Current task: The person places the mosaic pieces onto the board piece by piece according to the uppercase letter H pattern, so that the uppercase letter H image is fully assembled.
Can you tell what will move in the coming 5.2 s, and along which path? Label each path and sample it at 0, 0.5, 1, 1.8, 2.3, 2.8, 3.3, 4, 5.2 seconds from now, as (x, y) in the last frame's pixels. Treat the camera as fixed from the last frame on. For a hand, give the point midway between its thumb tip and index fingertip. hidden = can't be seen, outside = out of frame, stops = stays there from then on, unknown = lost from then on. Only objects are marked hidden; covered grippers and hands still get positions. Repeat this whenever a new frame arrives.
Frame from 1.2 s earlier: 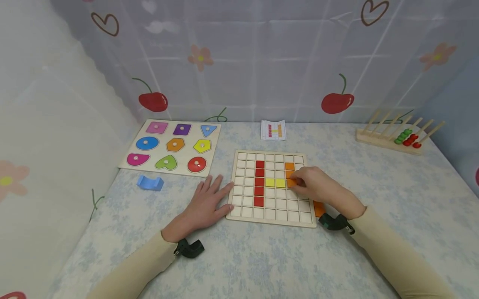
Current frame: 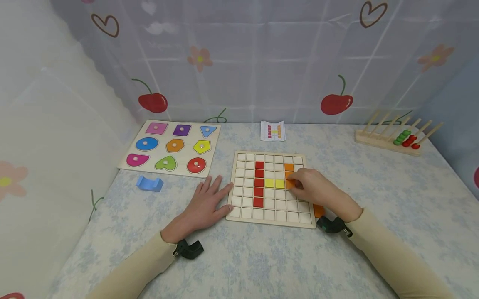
right hand: (290, 185) (289, 185) (290, 185) (290, 186) (291, 185) (292, 186) (304, 186) (317, 195) (318, 203)

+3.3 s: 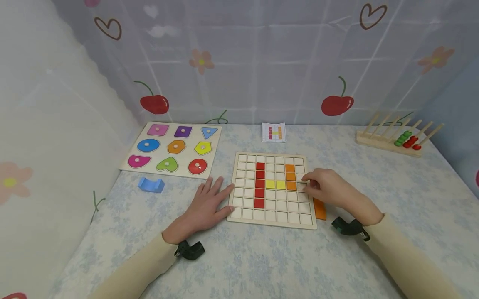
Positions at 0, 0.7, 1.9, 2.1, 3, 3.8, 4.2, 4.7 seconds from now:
right hand: (305, 187) (318, 196) (319, 204) (319, 203) (318, 199) stops

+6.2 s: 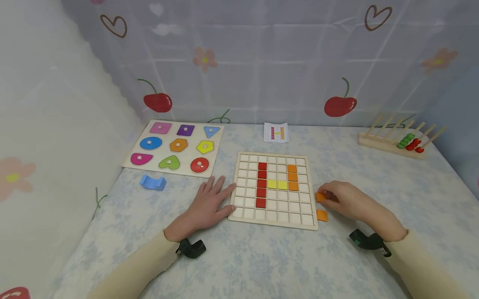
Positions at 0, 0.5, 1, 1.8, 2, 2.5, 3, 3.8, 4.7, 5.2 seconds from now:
orange square mosaic tile: (320, 198) (312, 195) (300, 191) (296, 195) stops
right hand: (320, 199) (312, 197) (299, 194) (297, 197) (297, 197) (296, 196) (294, 197) (293, 197) (296, 196) (313, 202)

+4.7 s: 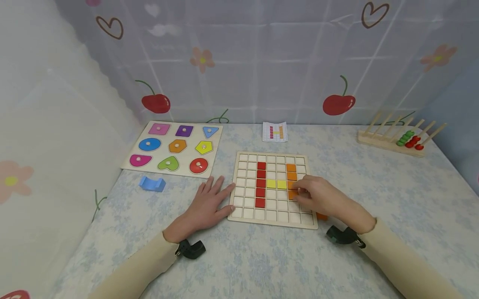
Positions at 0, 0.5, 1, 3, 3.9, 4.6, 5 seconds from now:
orange square mosaic tile: (322, 217) (322, 217) (322, 217) (321, 208) (322, 205) (305, 202) (299, 202)
right hand: (295, 195) (313, 201) (319, 209) (320, 209) (321, 207) (304, 204) (299, 204)

